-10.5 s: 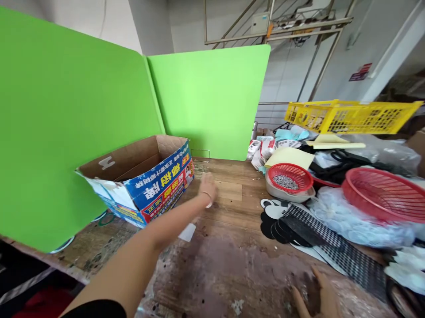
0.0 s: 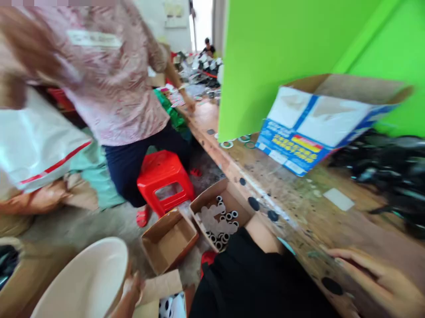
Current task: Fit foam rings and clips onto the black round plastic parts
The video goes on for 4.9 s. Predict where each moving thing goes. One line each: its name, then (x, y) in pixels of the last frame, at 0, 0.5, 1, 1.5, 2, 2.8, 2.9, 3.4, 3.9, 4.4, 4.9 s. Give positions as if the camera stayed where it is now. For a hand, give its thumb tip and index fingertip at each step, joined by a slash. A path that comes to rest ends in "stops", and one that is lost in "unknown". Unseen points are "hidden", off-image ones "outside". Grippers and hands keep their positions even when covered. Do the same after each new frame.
black round plastic part with arm and ring: hidden outside outside outside outside (395, 230) (391, 230) (387, 230) (389, 236) outside outside

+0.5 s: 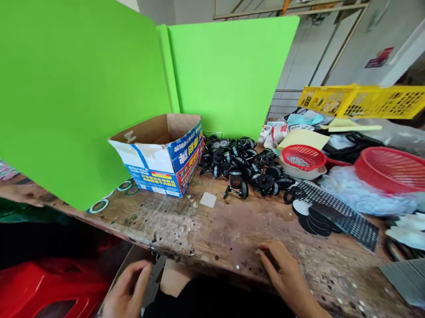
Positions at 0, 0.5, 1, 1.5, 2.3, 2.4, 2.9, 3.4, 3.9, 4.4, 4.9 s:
black round plastic part with arm and ring: (237, 189) (242, 193) (254, 212) (244, 220) (220, 217) (219, 217) (220, 217) (223, 220) (226, 232) (230, 250) (236, 259)
clear sheet of black adhesive dots: (335, 212) (335, 212) (335, 212) (335, 203) (288, 236) (295, 244) (308, 251) (317, 251) stops
left hand: (160, 259)/(161, 255) (231, 190)/(235, 188) (243, 207)/(242, 195) (237, 226)/(241, 222) (226, 223)/(218, 211) (224, 223)/(216, 209) (223, 224)/(217, 212) (225, 228)/(218, 212) (216, 220)/(222, 225) (221, 224)/(233, 247) (229, 229)/(241, 254)
right hand: (262, 254)/(257, 250) (273, 252)/(266, 248) (301, 241)/(293, 235) (343, 210)/(335, 211) (333, 256)/(306, 246) (334, 270)/(307, 258) (352, 279)/(324, 251) (310, 262)/(299, 254) (269, 231)/(265, 236) (248, 242)/(248, 247) (242, 248)/(240, 253)

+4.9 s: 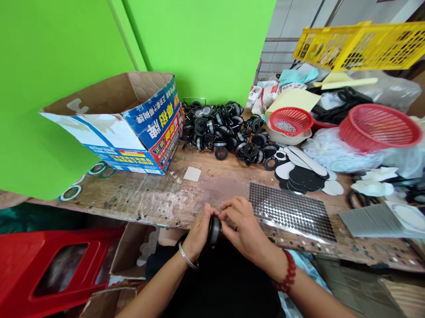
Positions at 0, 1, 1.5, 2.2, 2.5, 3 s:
black round plastic part with arm and ring: (214, 230) (209, 217) (211, 219) (212, 220) (211, 217) (218, 229)
left hand: (209, 203)/(222, 222) (200, 194)/(209, 208) (203, 200)/(211, 213) (205, 199)/(210, 212) (204, 197)/(207, 209) (215, 216)/(223, 213)
right hand: (223, 218)/(220, 222) (249, 200)/(246, 202) (230, 213)/(225, 218) (230, 218)/(222, 218) (226, 223)/(218, 218) (228, 227)/(224, 212)

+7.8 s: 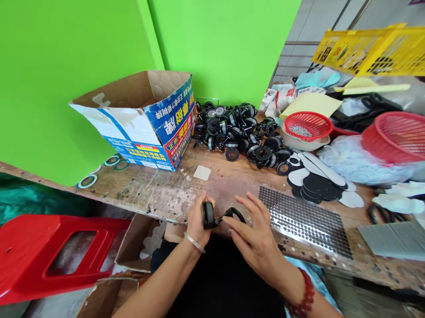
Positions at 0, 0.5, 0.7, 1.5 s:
black round plastic part with arm and ring: hidden (213, 217) (209, 214) (199, 214)
right hand: (237, 227)/(225, 219) (238, 230)/(229, 218) (229, 217)/(225, 202) (225, 208)/(220, 198)

